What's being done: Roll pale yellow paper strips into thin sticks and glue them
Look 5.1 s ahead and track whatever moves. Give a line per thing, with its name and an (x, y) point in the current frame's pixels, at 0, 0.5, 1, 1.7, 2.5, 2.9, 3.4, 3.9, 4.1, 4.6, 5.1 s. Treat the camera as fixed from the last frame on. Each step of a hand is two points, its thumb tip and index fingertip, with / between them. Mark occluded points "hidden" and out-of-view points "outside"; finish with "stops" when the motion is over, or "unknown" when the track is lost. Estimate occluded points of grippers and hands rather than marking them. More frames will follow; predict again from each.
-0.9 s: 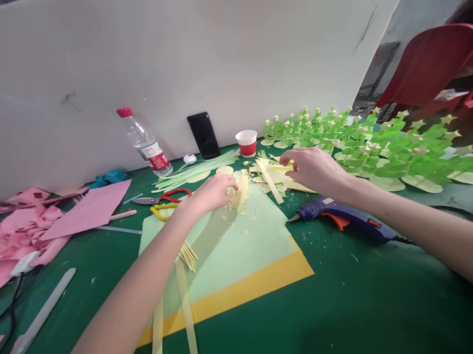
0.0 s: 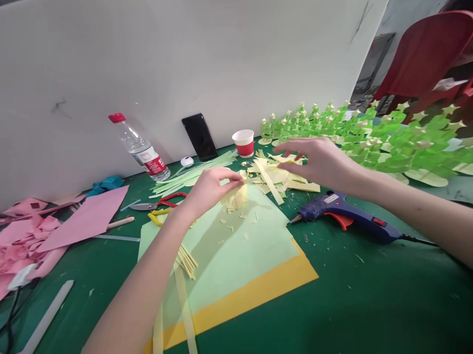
pale yellow paper strip: (238, 194) (245, 234) (256, 207) (289, 244) (286, 243) (286, 252) (280, 253) (278, 257) (270, 257) (266, 275) (268, 266)
left hand: (243, 182)/(243, 185) (264, 219)/(258, 211) (242, 215)/(242, 217) (259, 228)/(263, 233) (256, 223)/(267, 233) (263, 234)/(268, 244) (269, 253)/(258, 262) (260, 234)/(269, 249) (265, 241)/(268, 253) (284, 269)/(259, 274) (287, 275)/(252, 273)
right hand: (279, 163)/(274, 159) (263, 214)/(261, 214) (272, 205)/(281, 213) (258, 230)/(270, 243) (252, 239)/(270, 252) (258, 239)/(271, 259) (263, 243)/(266, 262) (262, 236)/(268, 256) (263, 242)/(267, 264) (270, 247)/(271, 276) (267, 254)/(269, 281)

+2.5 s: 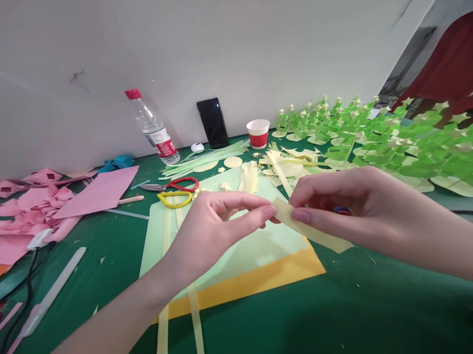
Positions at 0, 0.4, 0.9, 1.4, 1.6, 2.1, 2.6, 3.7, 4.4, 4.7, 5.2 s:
pale yellow paper strip: (310, 228) (309, 237) (302, 238) (298, 242) (289, 242) (284, 258) (285, 250) (286, 284) (282, 267) (277, 274) (285, 290)
left hand: (276, 207)/(289, 217) (283, 219)/(288, 228) (288, 237)/(279, 244) (281, 218)/(290, 233) (285, 226)/(289, 237) (304, 255)/(277, 257) (304, 261)/(268, 256) (296, 240)/(293, 246) (304, 245)/(309, 249) (308, 255)/(312, 249) (313, 259)/(312, 259)
right hand: (277, 219)/(291, 237) (281, 221)/(291, 243) (283, 227)/(284, 246) (283, 221)/(285, 241) (283, 226)/(284, 249) (291, 232)/(288, 260) (286, 239)/(286, 265) (292, 227)/(294, 248) (292, 226)/(297, 247) (288, 231)/(296, 249) (289, 227)/(296, 245)

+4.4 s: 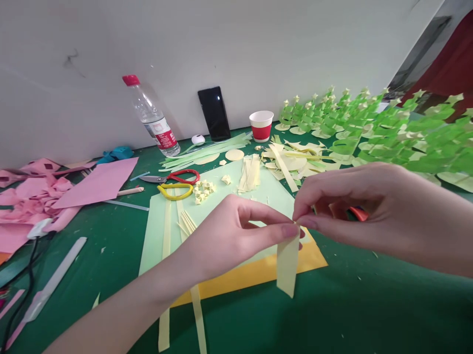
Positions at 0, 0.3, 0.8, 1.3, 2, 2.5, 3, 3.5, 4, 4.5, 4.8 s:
pale yellow paper strip: (287, 259) (283, 265) (292, 282) (304, 285) (305, 280) (297, 283) (302, 270) (284, 221) (269, 208) (275, 201) (273, 201)
left hand: (311, 236)/(316, 240) (316, 247)/(322, 240) (321, 251)/(321, 251) (319, 237)/(338, 262) (325, 248)/(331, 263) (338, 287)/(321, 263) (324, 282)/(323, 249) (331, 235)/(291, 222) (308, 214)/(279, 220) (280, 200)/(293, 201) (276, 198)/(281, 208)
right hand: (299, 217)/(304, 239) (295, 222)/(303, 241) (296, 218)/(303, 236) (305, 220)/(315, 240) (308, 225)/(315, 239) (308, 230)/(315, 248) (312, 236)/(312, 245) (292, 235)/(288, 256) (277, 237)/(289, 256) (287, 220)/(299, 241) (276, 213)/(301, 235)

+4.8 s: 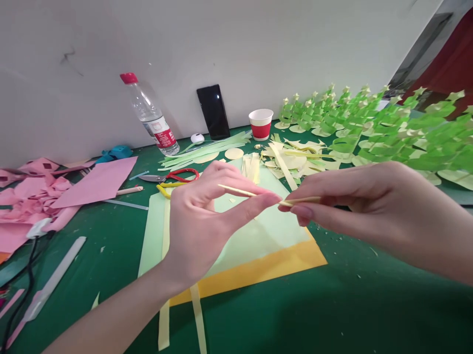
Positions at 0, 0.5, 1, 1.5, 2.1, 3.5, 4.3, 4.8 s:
pale yellow paper strip: (272, 200) (267, 203) (268, 194) (284, 168) (270, 198) (267, 199) (278, 198) (285, 171)
left hand: (275, 196)/(280, 207) (281, 194)/(265, 217) (296, 209)/(289, 216) (280, 202)/(279, 215) (295, 208)/(282, 243) (271, 199)/(274, 225) (274, 194)/(279, 234) (267, 170)/(280, 221)
right hand: (275, 212)/(301, 234) (295, 211)/(300, 233) (279, 208)/(299, 240) (281, 177)/(291, 200) (278, 204)/(296, 232) (298, 196)/(304, 221) (343, 225)/(316, 202) (333, 153)/(315, 167)

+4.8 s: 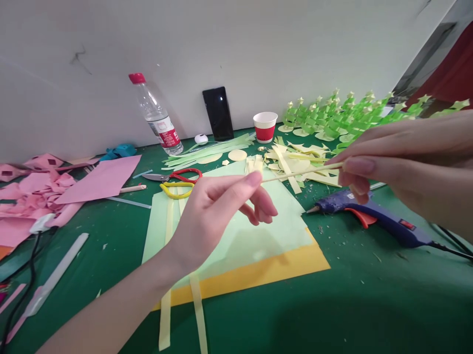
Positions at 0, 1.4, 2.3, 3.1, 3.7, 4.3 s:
pale yellow paper strip: (294, 174) (306, 169) (295, 197) (303, 199) (302, 193) (310, 177)
left hand: (276, 173)/(290, 223) (269, 186)/(268, 185) (290, 201)/(298, 195) (286, 202)/(303, 220) (286, 181)/(293, 221) (274, 182)/(289, 217)
right hand: (344, 158)/(323, 171) (350, 143)/(337, 149) (334, 187)/(317, 201) (347, 197)/(328, 193) (373, 197)/(334, 189) (351, 163)/(334, 167)

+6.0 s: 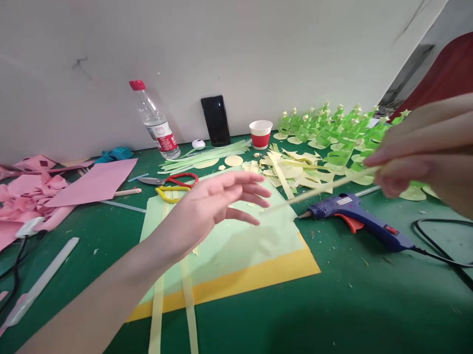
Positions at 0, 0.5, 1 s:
pale yellow paper strip: (322, 190) (258, 270) (263, 269)
left hand: (254, 197)/(276, 190) (280, 266)/(289, 271) (276, 273)/(286, 270)
right hand: (346, 185)/(326, 175) (278, 254)/(273, 267) (276, 257)/(276, 266)

